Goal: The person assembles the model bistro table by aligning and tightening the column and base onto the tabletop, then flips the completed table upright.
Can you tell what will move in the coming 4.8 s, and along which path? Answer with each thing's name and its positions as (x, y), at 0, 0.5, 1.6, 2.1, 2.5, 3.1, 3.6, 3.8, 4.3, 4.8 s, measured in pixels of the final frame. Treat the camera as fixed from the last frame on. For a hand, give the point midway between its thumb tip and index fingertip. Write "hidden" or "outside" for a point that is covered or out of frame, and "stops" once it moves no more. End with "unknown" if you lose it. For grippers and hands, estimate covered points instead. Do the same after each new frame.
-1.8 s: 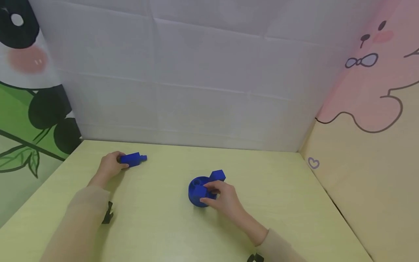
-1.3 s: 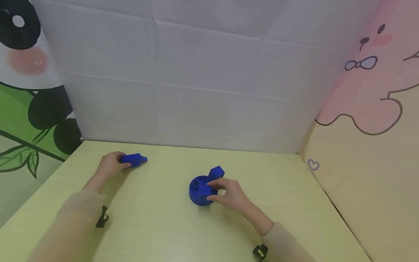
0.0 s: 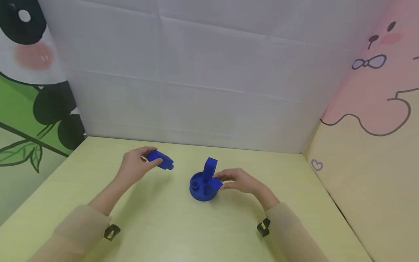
blue square screw-in table leg: (160, 160) (177, 167) (192, 177) (194, 181) (193, 181) (194, 180) stops
left hand: (154, 154) (172, 162) (190, 173) (192, 177) (192, 177) (194, 175) (190, 175) (190, 174) (191, 174) (191, 170)

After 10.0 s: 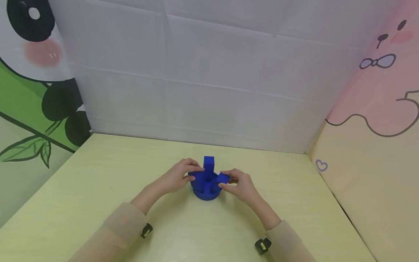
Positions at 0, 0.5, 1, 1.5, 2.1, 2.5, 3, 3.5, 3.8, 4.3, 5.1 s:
left hand: (194, 174) (194, 170) (192, 172) (193, 171) (194, 167) (197, 168) (198, 170) (199, 172) (201, 175) (202, 174) (203, 178)

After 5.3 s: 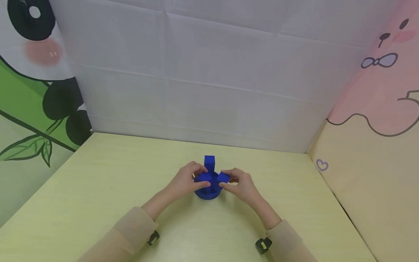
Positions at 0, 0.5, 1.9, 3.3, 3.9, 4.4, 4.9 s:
blue round model tabletop with attached legs: (208, 186) (208, 186) (208, 186) (212, 183) stops
blue square screw-in table leg: (204, 180) (200, 181) (198, 180) (205, 170) (207, 163) (211, 158) (214, 156)
left hand: (203, 178) (199, 179) (194, 177) (203, 166) (206, 154) (203, 154) (199, 183)
right hand: (215, 178) (215, 178) (215, 178) (220, 178) (213, 181) (217, 177) (222, 170)

